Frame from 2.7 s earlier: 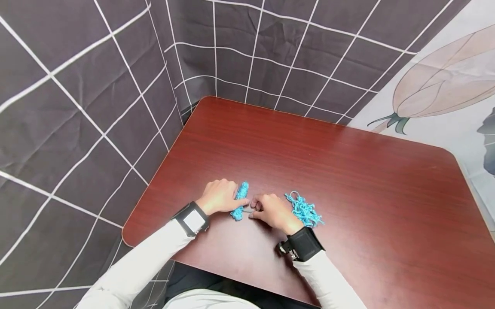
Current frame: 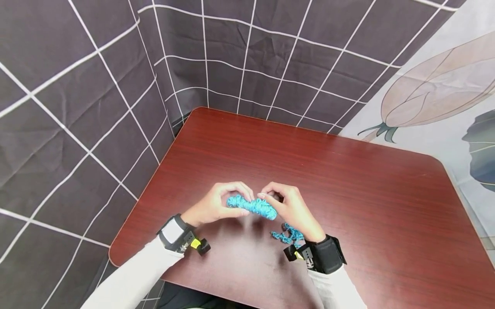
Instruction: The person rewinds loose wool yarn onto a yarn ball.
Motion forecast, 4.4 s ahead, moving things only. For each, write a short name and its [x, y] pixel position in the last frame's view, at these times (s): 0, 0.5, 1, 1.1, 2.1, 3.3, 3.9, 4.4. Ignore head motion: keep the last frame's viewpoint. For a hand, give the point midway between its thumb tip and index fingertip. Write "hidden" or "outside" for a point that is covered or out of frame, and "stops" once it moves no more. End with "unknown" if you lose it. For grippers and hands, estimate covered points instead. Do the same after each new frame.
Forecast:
wound blue yarn ball: [252, 206] [244, 181] [253, 205] [254, 198] [254, 208] [255, 210] [246, 186] [252, 206]
tangle of loose blue yarn: [288, 234] [281, 238] [281, 234] [281, 235] [280, 233] [274, 234] [272, 235] [276, 231]
left hand: [251, 207] [248, 183] [251, 205] [251, 200] [253, 209] [253, 209] [248, 190] [251, 208]
right hand: [262, 199] [256, 206] [264, 197] [263, 198] [263, 194] [262, 195] [253, 207] [263, 195]

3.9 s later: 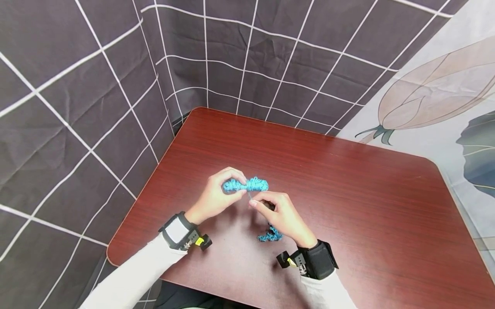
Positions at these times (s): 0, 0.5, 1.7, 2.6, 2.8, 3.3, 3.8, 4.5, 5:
wound blue yarn ball: [247, 185] [253, 205] [255, 211] [247, 183] [246, 193] [255, 208] [251, 184] [253, 209] [250, 182]
left hand: [248, 189] [251, 207] [252, 212] [250, 188] [251, 197] [251, 209] [247, 190] [251, 212] [248, 187]
right hand: [253, 206] [263, 194] [262, 194] [255, 202] [260, 198] [260, 197] [251, 205] [259, 198] [253, 201]

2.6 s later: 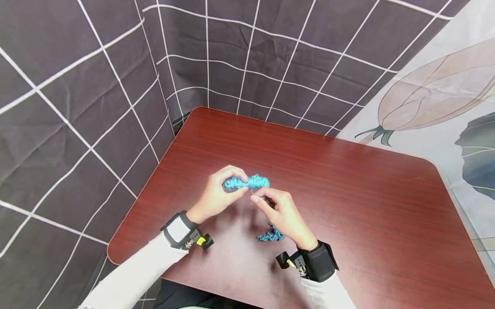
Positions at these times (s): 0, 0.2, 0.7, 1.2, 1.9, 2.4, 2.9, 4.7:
wound blue yarn ball: [248, 183] [246, 192] [256, 207] [252, 183] [254, 208] [251, 182] [244, 193] [253, 202]
left hand: [250, 187] [252, 197] [252, 208] [248, 189] [252, 211] [248, 186] [251, 196] [250, 204]

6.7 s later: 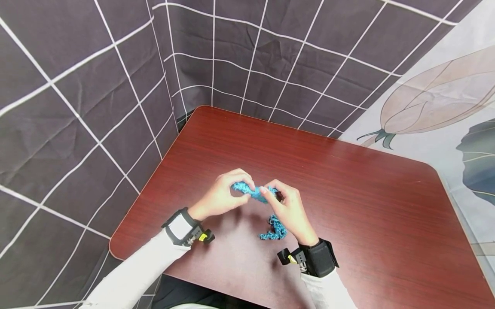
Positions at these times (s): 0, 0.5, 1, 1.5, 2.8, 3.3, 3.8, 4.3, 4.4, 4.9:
wound blue yarn ball: [251, 191] [259, 209] [254, 178] [249, 191] [250, 196] [257, 204] [247, 178] [257, 208] [258, 208] [253, 178]
left hand: [255, 195] [256, 209] [253, 182] [257, 195] [252, 198] [252, 201] [249, 180] [254, 209] [254, 208] [251, 182]

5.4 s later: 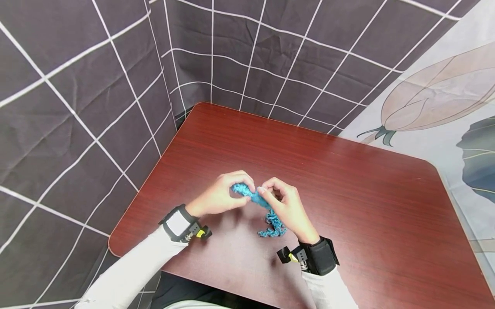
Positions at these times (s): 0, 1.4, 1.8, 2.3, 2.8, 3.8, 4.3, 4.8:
wound blue yarn ball: [251, 195] [254, 199] [257, 187] [248, 183] [258, 201] [256, 203] [258, 184] [248, 182]
left hand: [255, 196] [256, 200] [253, 189] [253, 188] [254, 199] [257, 203] [253, 186] [256, 187]

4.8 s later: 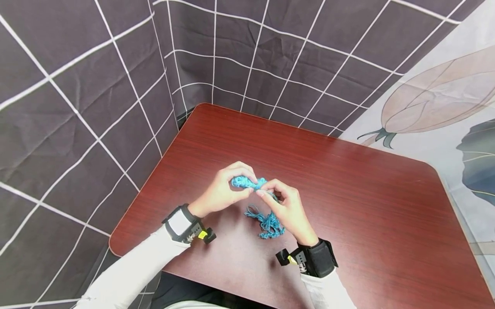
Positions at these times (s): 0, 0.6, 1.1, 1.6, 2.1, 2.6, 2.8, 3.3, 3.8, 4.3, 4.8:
wound blue yarn ball: [249, 183] [258, 180] [251, 178] [258, 195] [249, 175] [259, 198] [261, 191] [250, 179] [259, 201] [251, 176] [256, 197]
left hand: [258, 188] [253, 182] [251, 182] [254, 196] [251, 176] [259, 197] [258, 190] [255, 182] [258, 197] [252, 177] [258, 193]
right hand: [262, 193] [265, 191] [264, 193] [271, 188] [259, 197] [269, 188] [267, 189] [259, 194] unknown

